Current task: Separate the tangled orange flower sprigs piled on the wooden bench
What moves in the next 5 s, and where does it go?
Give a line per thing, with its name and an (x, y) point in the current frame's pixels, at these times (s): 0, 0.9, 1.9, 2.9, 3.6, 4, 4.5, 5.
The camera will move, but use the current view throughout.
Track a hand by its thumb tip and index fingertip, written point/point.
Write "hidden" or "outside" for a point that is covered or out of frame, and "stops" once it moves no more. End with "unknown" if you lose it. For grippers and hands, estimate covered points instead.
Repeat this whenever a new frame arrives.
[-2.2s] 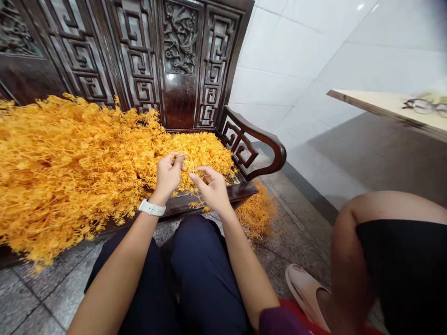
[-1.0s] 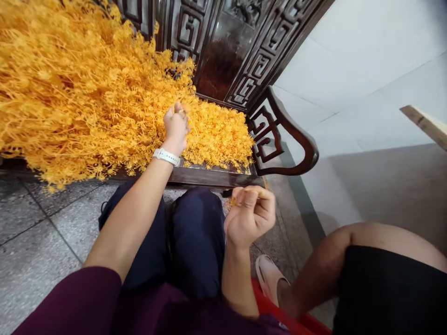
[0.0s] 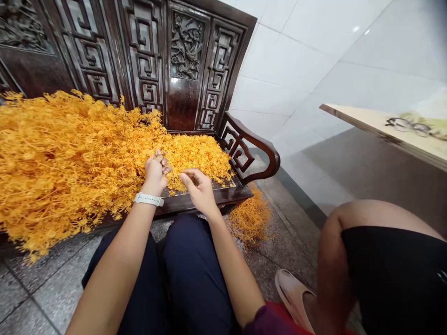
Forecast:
orange flower sprig: (168, 169) (162, 166) (176, 193) (168, 181) (170, 166) (164, 170) (146, 158) (150, 161)
left hand: (166, 155)/(161, 154) (159, 154)/(156, 154) (166, 160)/(162, 158) (154, 157)/(150, 156) (166, 151)/(166, 154) (162, 154)/(159, 154) (138, 148)/(138, 150) (146, 150)/(144, 153)
right hand: (182, 175)/(181, 175) (219, 152)/(189, 155) (183, 204)/(172, 209) (184, 164)/(180, 165) (201, 169)/(193, 171) (190, 174)/(194, 184) (223, 192)/(218, 205) (210, 131)/(198, 138)

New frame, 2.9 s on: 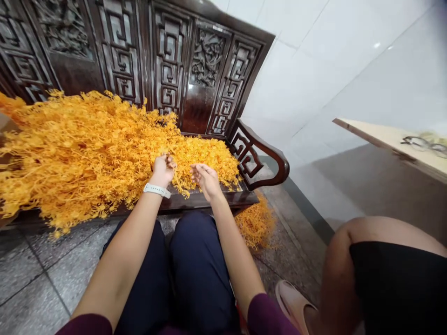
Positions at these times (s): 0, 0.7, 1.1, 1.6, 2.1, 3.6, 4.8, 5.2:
orange flower sprig: (182, 179) (185, 165) (179, 168) (163, 155) (167, 159) (170, 162) (163, 159) (167, 162)
left hand: (171, 155)/(168, 154) (183, 151)/(183, 153) (179, 153)/(177, 152) (157, 146)/(157, 148) (164, 148)/(162, 150) (164, 151)/(159, 153) (161, 151)/(163, 149) (168, 149)/(168, 150)
right hand: (199, 163)/(194, 164) (214, 170)/(206, 170) (203, 173)/(205, 183) (235, 191)/(229, 204) (227, 135)/(215, 140) (188, 194)/(196, 210) (203, 200)/(205, 199) (238, 223)/(242, 221)

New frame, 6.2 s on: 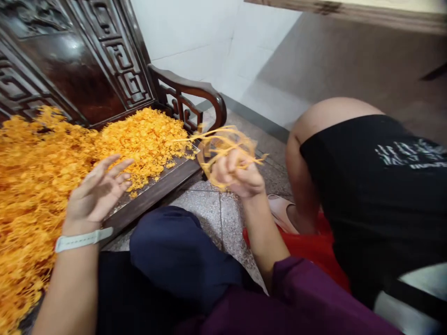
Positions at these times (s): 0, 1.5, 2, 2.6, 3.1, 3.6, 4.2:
left hand: (109, 171)/(120, 158) (21, 247)/(24, 231) outside outside outside outside outside
right hand: (230, 166)/(227, 168) (22, 228)/(25, 227) outside outside outside outside outside

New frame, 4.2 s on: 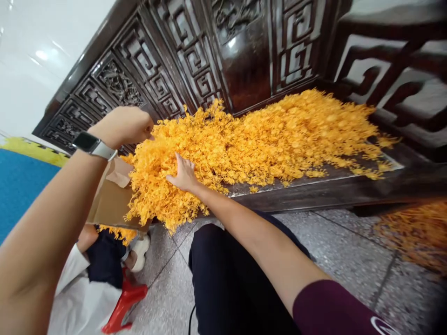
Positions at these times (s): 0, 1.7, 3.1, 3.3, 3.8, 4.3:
orange flower sprig: hidden (244, 99) (235, 194) (229, 208) (215, 210) (243, 228)
right hand: (168, 173)/(175, 150) (243, 92)/(232, 92) (345, 125)/(308, 128) (332, 127)/(303, 131) (285, 156)/(282, 163) (329, 188)/(326, 177)

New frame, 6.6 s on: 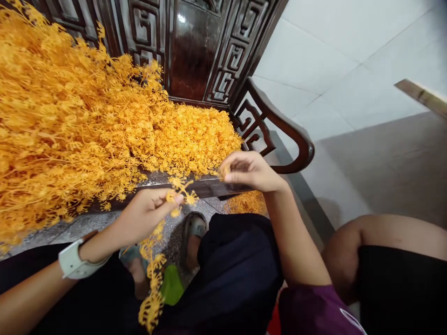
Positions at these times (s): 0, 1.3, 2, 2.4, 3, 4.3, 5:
orange flower sprig: (159, 237) (170, 224) (171, 232) (172, 221) (174, 213) (161, 225) (175, 216)
left hand: (186, 200)/(175, 217) (191, 192)/(189, 207) (196, 202)/(193, 214) (190, 185)/(186, 198) (184, 177)/(188, 177) (177, 172)/(179, 182) (201, 187)/(201, 189)
right hand: (230, 172)/(229, 167) (194, 166)/(201, 167) (236, 139)/(236, 140) (198, 184)/(196, 182) (195, 180)/(199, 184) (219, 146)/(218, 141) (194, 175)/(198, 172)

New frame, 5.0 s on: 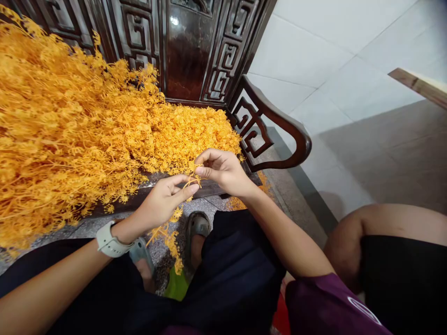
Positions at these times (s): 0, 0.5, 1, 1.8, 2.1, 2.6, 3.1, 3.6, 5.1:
orange flower sprig: (176, 214) (184, 231) (179, 208) (178, 211) (163, 215) (174, 199) (172, 203) (173, 248) (180, 203)
left hand: (199, 185)/(200, 187) (203, 205)/(201, 220) (183, 176)/(189, 180) (177, 202)/(195, 198) (160, 160)/(166, 162) (171, 167)/(173, 170) (173, 171)/(172, 172) (187, 205)/(185, 204) (175, 172)/(168, 174)
right hand: (192, 173)/(196, 170) (239, 195)/(232, 184) (193, 169)/(192, 175) (191, 159)/(202, 166) (229, 221)/(218, 217) (191, 173)/(188, 176) (181, 190)/(185, 191) (204, 159)/(210, 160) (172, 208)/(169, 183)

